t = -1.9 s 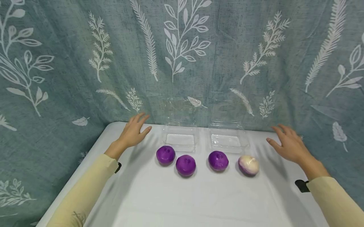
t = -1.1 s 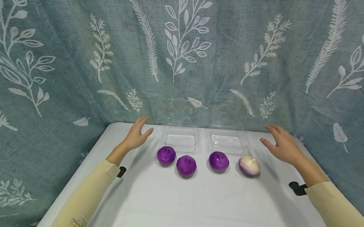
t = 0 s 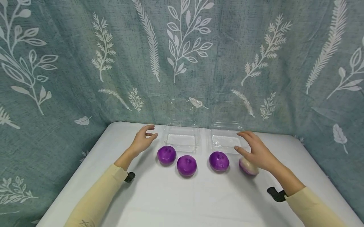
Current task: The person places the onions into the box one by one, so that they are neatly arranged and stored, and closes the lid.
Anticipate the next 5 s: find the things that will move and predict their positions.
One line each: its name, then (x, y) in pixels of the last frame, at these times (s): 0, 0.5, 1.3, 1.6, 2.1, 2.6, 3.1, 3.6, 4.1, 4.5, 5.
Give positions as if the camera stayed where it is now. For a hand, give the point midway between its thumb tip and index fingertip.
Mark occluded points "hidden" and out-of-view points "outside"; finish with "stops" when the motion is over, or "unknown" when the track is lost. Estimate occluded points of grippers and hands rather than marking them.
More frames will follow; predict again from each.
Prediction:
purple onion: (187, 165) (187, 165) (187, 165) (187, 165) (187, 165) (186, 165) (185, 166) (186, 166) (187, 156) (187, 148) (186, 141)
left hand: (162, 129) (164, 133) (167, 134) stops
right hand: (238, 140) (223, 145) (200, 153) (195, 156) (191, 160) (192, 160) (190, 162) (190, 162) (190, 154) (190, 146) (189, 140)

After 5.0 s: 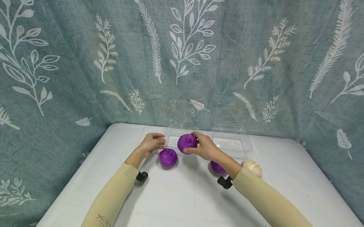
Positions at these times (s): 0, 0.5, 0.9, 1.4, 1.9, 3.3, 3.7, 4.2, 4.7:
purple onion: (187, 144) (183, 140) (181, 139) (179, 137) (177, 137) stops
right hand: (190, 142) (187, 139) (185, 137) (183, 136) (181, 135) (180, 137) (183, 134) (189, 136) (189, 142)

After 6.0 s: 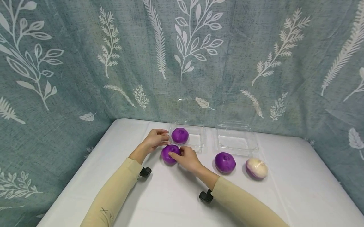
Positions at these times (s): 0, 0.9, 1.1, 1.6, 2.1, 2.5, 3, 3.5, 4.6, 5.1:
purple onion: (171, 154) (171, 157) (171, 157) (175, 156) (182, 151) (187, 147) (192, 142) (196, 137) (197, 133) (195, 133)
right hand: (177, 152) (176, 152) (177, 152) (180, 151) (186, 148) (191, 142) (196, 138) (199, 134) stops

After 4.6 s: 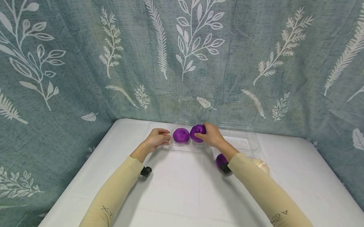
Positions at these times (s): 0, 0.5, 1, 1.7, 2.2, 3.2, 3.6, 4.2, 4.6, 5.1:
right hand: (202, 131) (200, 131) (200, 132) (201, 131) (206, 125) (210, 110) (211, 109) (212, 119) (210, 128) (209, 136)

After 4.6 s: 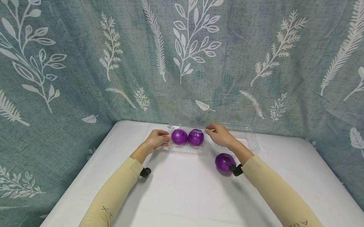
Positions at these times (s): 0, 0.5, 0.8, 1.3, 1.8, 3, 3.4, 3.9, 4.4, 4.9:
left hand: (174, 136) (171, 134) (169, 133) (172, 136) (174, 137) (173, 138) (171, 136) (170, 136) (174, 128) (203, 132)
right hand: (209, 129) (208, 136) (208, 137) (209, 139) (208, 140) (207, 139) (210, 138) (228, 137) (247, 141) (257, 153)

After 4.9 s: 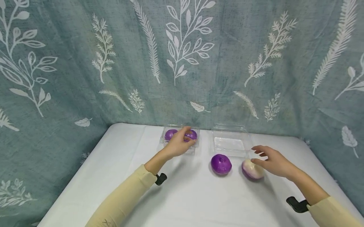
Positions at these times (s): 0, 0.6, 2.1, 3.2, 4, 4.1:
white and purple onion: (253, 169) (253, 168) (252, 165) (238, 141) (229, 138) (229, 138)
left hand: (198, 133) (216, 143) stops
right hand: (252, 153) (254, 163) (252, 162) (239, 139) (231, 137) (230, 137)

